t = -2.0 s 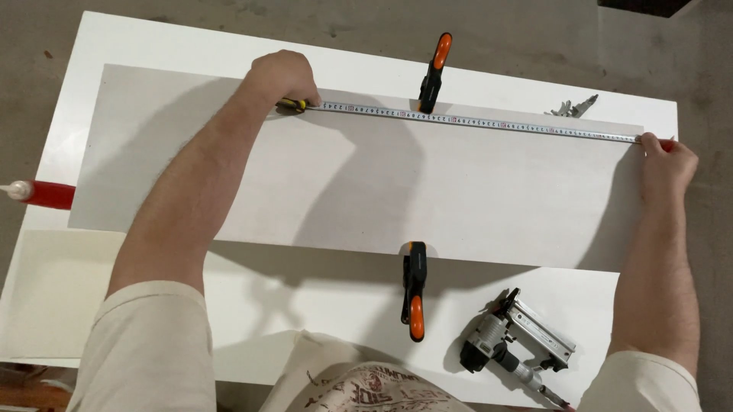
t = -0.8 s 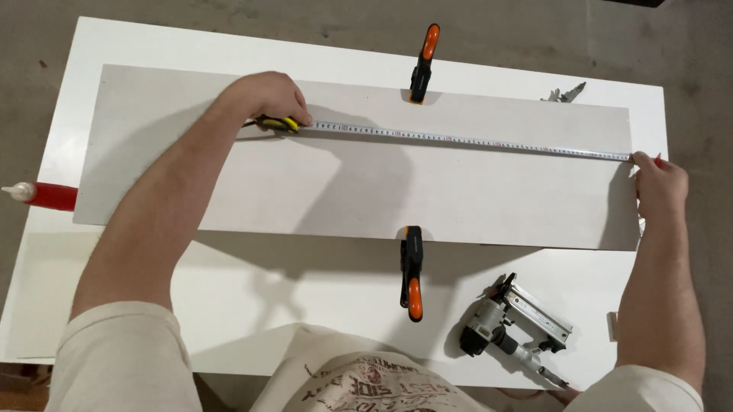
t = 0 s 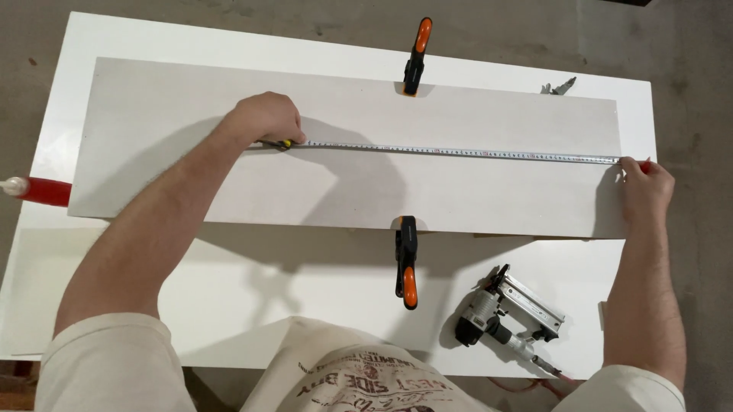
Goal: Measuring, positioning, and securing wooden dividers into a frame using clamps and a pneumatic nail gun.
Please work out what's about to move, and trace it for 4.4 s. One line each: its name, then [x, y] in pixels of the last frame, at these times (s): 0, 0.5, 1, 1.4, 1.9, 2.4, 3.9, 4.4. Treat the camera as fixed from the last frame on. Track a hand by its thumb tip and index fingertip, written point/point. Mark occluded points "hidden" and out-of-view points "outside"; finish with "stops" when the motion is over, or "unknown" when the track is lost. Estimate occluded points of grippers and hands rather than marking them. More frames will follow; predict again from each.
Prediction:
yellow and black tape measure: [278, 142] [281, 142] [282, 140] [284, 137] [285, 136] [286, 136] [502, 378] [612, 311]
red pencil: [645, 166] [644, 169] [632, 134] [406, 120] [378, 119] [376, 116] hidden [641, 316]
left hand: [303, 141]/[293, 142] [302, 143]/[293, 143] [302, 141]/[293, 142] [302, 138]/[297, 137] [304, 135]/[295, 134] [305, 135]/[296, 133] [488, 386]/[502, 315] [562, 327]/[578, 287]
right hand: [625, 161]/[628, 177] [623, 168]/[632, 182] [635, 146]/[622, 134] [395, 136]/[393, 128] [373, 140]/[373, 135] [371, 140]/[371, 137] [480, 344]/[484, 329] [588, 285]/[596, 280]

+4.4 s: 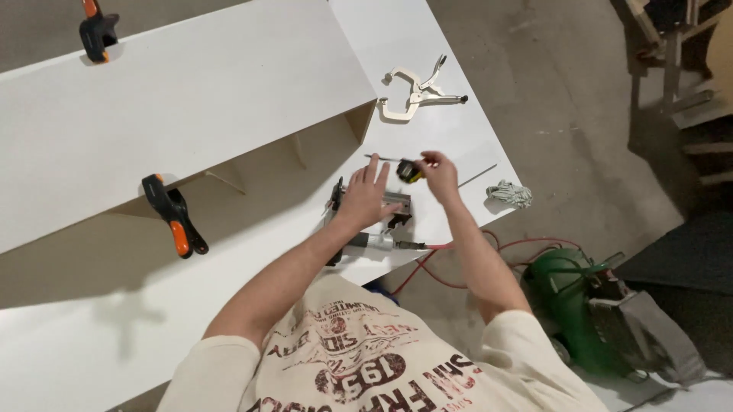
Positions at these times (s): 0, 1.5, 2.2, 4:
yellow and black tape measure: [409, 172] [445, 146] stops
red pencil: [431, 162] [481, 126] stops
pneumatic nail gun: [366, 223] [300, 225] [72, 72] [112, 93]
left hand: [396, 208]/[386, 166] [204, 291]/[205, 231] [60, 137]/[52, 136] [73, 125]/[55, 121]
right hand: [414, 161]/[422, 153] [285, 274]/[305, 251] outside/[11, 90] [8, 156]/[34, 140]

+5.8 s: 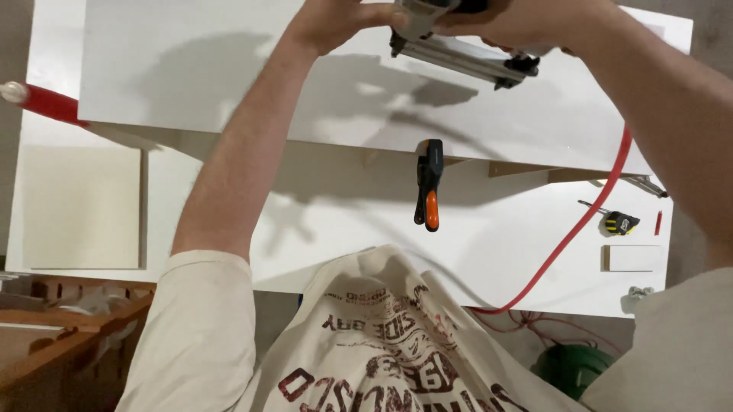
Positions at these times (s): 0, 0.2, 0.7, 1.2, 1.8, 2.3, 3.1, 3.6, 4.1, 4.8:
pneumatic nail gun: [458, 29] [561, 61] [566, 324] [564, 277] [563, 248] [584, 250] [615, 245] [610, 251] stops
black and orange spring clamp: [428, 183] [428, 183] [428, 183] [428, 183] [428, 183] [428, 183] [428, 183] [428, 183] [413, 184] [447, 247]
small white spacer block: hidden hidden hidden hidden hidden hidden hidden hidden [388, 152] [418, 164]
right hand: [441, 26]/[483, 35] [579, 61]/[608, 106] [553, 347]/[552, 334] [542, 294]/[561, 280] [547, 271]/[560, 255] [563, 275]/[578, 260] [589, 263]/[605, 253] [566, 256]/[584, 249] [393, 208]/[405, 208] [434, 270]/[456, 264]

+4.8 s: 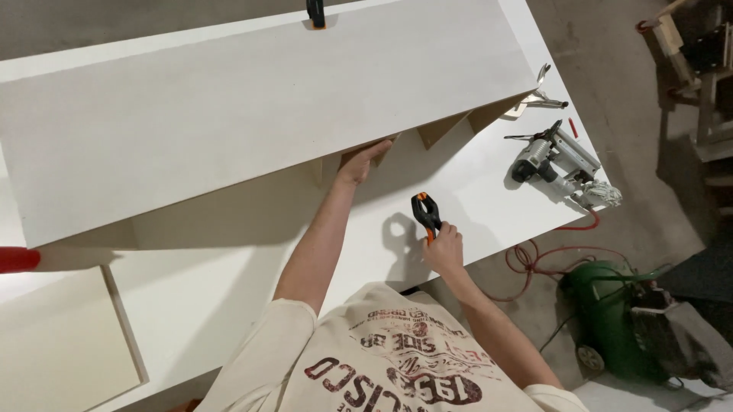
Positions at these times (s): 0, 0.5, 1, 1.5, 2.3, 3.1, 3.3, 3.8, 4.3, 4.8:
black and orange spring clamp: [427, 216] [433, 218] [477, 216] [522, 210] [559, 101] [547, 88] [555, 94] stops
small white spacer block: [366, 147] [357, 154] [423, 211] [532, 147] [528, 112] [517, 121] [517, 121] [517, 121] hidden hidden
white wooden frame with dividers: [275, 103] [275, 103] [275, 103] [275, 103] [275, 103] [275, 103] [279, 101] [288, 99] [315, 141] [325, 199]
left hand: [398, 146]/[383, 142] [382, 148]/[370, 137] [435, 251]/[430, 240] [511, 171]/[509, 162] [526, 140]/[500, 136] [261, 66]/[253, 64] [223, 31]/[207, 43] [225, 14]/[210, 57] [259, 92]/[217, 93] [298, 208]/[269, 213]
right hand: [425, 240]/[441, 226] [430, 239]/[450, 224] [473, 236]/[491, 227] [526, 227]/[544, 210] [564, 120]/[581, 105] [561, 87]/[570, 84] [511, 116]/[507, 120] [449, 103]/[449, 110] [465, 163]/[464, 165] [459, 210]/[457, 214]

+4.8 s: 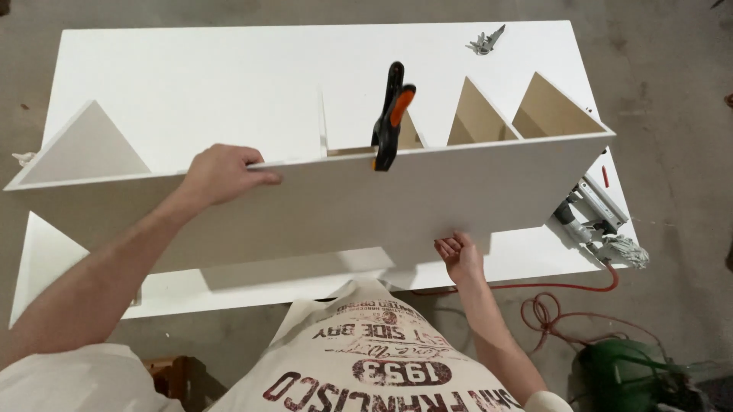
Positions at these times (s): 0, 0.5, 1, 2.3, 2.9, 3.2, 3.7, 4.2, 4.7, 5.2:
black and orange spring clamp: [391, 118] [391, 118] [391, 118] [470, 261] [460, 263] stops
small white spacer block: [352, 151] [352, 151] [352, 151] [371, 242] stops
white wooden frame with dividers: [326, 189] [330, 220] [334, 234] stops
left hand: [281, 177]/[257, 177] [283, 251]/[266, 251] [289, 267]/[273, 268] [409, 239]/[394, 240] [420, 243]/[401, 242] stops
right hand: [455, 231]/[453, 236] [445, 248]/[442, 248] [409, 282]/[412, 280] [488, 283]/[491, 209] [432, 277]/[436, 240] [434, 276]/[436, 241] [434, 275]/[437, 242] stops

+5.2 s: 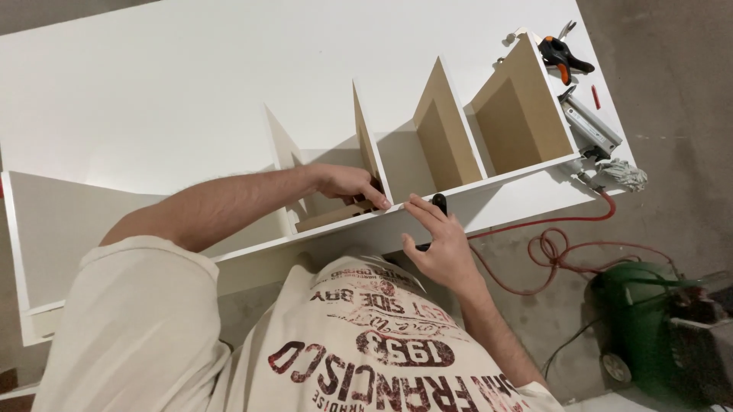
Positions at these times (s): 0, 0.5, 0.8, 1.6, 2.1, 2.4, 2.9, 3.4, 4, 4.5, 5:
black and orange spring clamp: [435, 214] [433, 211] [432, 211] [439, 208] [445, 206] [432, 275] [306, 323] [299, 332] [323, 316] [318, 316] [312, 313]
small white spacer block: [336, 215] [334, 215] [334, 214] [332, 135] [225, 261] [193, 277] [137, 254] [204, 224] [249, 238] [162, 218] [155, 246]
left hand: [389, 209]/[370, 207] [387, 205]/[371, 209] [388, 205]/[373, 209] [319, 74]/[353, 95] [167, 227]/[238, 206] [148, 251]/[204, 236] [99, 222]/[163, 227] [211, 210]/[226, 211] [254, 228]/[266, 228] [173, 198]/[195, 220] [145, 240]/[165, 246]
right hand: [406, 236]/[401, 205] [401, 232]/[400, 201] [401, 232]/[399, 201] [404, 232]/[403, 204] [417, 232]/[413, 204] [423, 302]/[409, 243] [287, 334]/[289, 292] [292, 344]/[318, 281] [317, 327]/[335, 270] [310, 327]/[326, 272] [295, 334]/[311, 275]

